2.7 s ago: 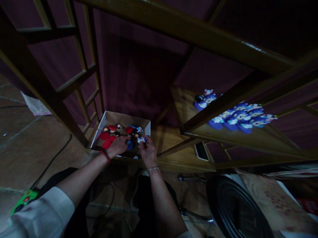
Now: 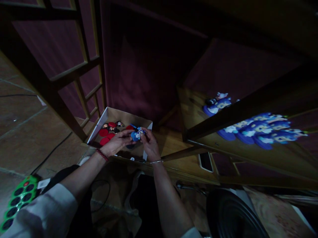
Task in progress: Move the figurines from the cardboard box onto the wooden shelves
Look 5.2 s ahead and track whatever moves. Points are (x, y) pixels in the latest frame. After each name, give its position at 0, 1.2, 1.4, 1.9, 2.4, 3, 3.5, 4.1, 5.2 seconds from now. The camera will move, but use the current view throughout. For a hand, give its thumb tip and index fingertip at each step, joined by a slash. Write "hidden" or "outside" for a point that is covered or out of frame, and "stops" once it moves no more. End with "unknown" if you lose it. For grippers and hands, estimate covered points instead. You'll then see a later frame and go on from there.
purple and white figurine: (140, 133) (141, 133) (141, 133) (141, 133) (141, 133) (140, 133) (140, 133) (137, 140) (135, 139)
light blue round base: (134, 136) (135, 136) (135, 136) (134, 136) (134, 136) (135, 137) (135, 138) (135, 146) (132, 144)
left hand: (133, 139)/(135, 132) (133, 138)/(136, 131) (133, 138)/(136, 132) (133, 137)/(136, 132) (133, 137)/(135, 133) (134, 138)/(136, 134) (134, 138)/(136, 134) (134, 147)/(137, 141) (131, 146)/(136, 141)
right hand: (141, 134)/(141, 129) (141, 135)/(142, 130) (140, 135)/(142, 130) (140, 135)/(142, 130) (140, 135)/(142, 130) (139, 136)/(140, 130) (139, 136)/(139, 128) (137, 143)/(135, 135) (135, 141)/(133, 134)

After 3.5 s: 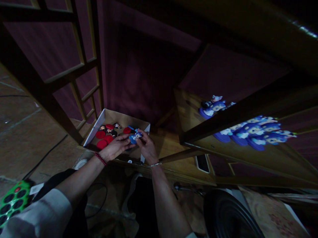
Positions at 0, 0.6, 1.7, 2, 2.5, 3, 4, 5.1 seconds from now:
purple and white figurine: (137, 135) (134, 142) (132, 140) (134, 143) (133, 144) (133, 146) stops
light blue round base: (132, 139) (132, 148) (129, 146) (131, 149) (131, 151) (131, 152) (130, 152) hidden
left hand: (131, 140)/(134, 136) (132, 149)/(134, 143) (128, 148)/(133, 143) (130, 151)/(134, 145) (127, 153)/(133, 150) (125, 151)/(130, 148) (127, 154)/(131, 147) (125, 150)/(129, 147)
right hand: (137, 138)/(137, 130) (135, 145)/(132, 137) (132, 143)/(130, 136) (134, 147)/(131, 140) (135, 148)/(131, 141) (134, 149)/(132, 142) (133, 150)/(131, 144) (133, 150)/(131, 146)

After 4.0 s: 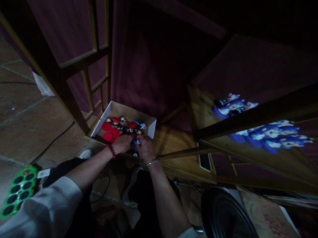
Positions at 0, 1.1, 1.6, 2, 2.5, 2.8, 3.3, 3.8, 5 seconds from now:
purple and white figurine: (139, 141) (137, 142) (136, 142) (138, 142) (139, 140) (141, 137) (147, 144) (183, 198) hidden
light blue round base: (136, 146) hidden hidden hidden (136, 144) (136, 140) (140, 149) (168, 209) hidden
right hand: (138, 144)/(136, 138) (139, 144)/(137, 140) (138, 144)/(136, 139) (138, 144)/(136, 140) (139, 142)/(138, 137) (138, 139)/(138, 133) (144, 148)/(145, 140) (179, 210)/(178, 181) unknown

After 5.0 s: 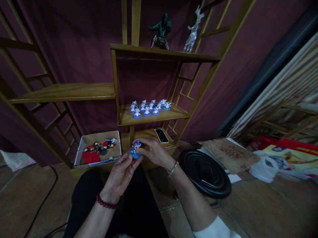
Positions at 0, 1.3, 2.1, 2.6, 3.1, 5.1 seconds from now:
purple and white figurine: (136, 146) (151, 134) (163, 124) (167, 121) (173, 110) (166, 109)
light blue round base: (135, 154) (151, 139) (162, 129) (167, 125) (172, 114) (166, 113)
left hand: (132, 154)/(133, 150) (151, 140)/(150, 136) (163, 131)/(161, 125) (168, 127)/(168, 122) (169, 124)/(172, 116) (166, 123)/(169, 118)
right hand: (135, 150)/(132, 143) (152, 139)/(150, 134) (161, 132)/(161, 126) (166, 128)/(167, 123) (170, 116)/(172, 113) (166, 114)/(166, 110)

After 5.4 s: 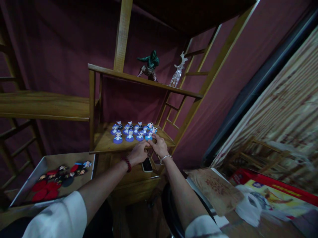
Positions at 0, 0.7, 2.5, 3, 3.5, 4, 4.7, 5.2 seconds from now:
right hand: (149, 140)/(151, 134) (150, 140)/(153, 134) (148, 141)/(152, 136) (97, 181)/(95, 177) (78, 184)/(75, 179) (80, 172)/(77, 164) (83, 165)/(83, 157) (81, 170)/(81, 162)

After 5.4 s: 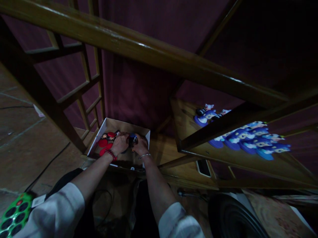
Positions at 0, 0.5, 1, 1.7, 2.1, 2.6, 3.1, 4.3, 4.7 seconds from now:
black and white figurine: hidden (138, 136) (125, 142) (127, 158) (127, 152) (126, 144) (129, 139) stops
blue round base: (135, 139) (135, 136) (133, 133) (133, 133) (134, 133) (135, 142) (137, 144) (129, 145) (130, 145)
left hand: (127, 139)/(131, 135) (126, 142)/(130, 135) (125, 145)/(128, 141) (128, 160)/(128, 160) (126, 156)/(129, 156) (129, 146)/(130, 147) (130, 138)/(129, 138) (131, 138)/(129, 138) (133, 141)/(132, 140)
right hand: (135, 143)/(134, 134) (135, 138)/(136, 132) (129, 139)/(127, 140) (133, 135)/(132, 132) (137, 134)/(135, 132) (137, 142)/(137, 140) (136, 149)/(139, 141) (128, 149)/(132, 137) (128, 146)/(131, 138)

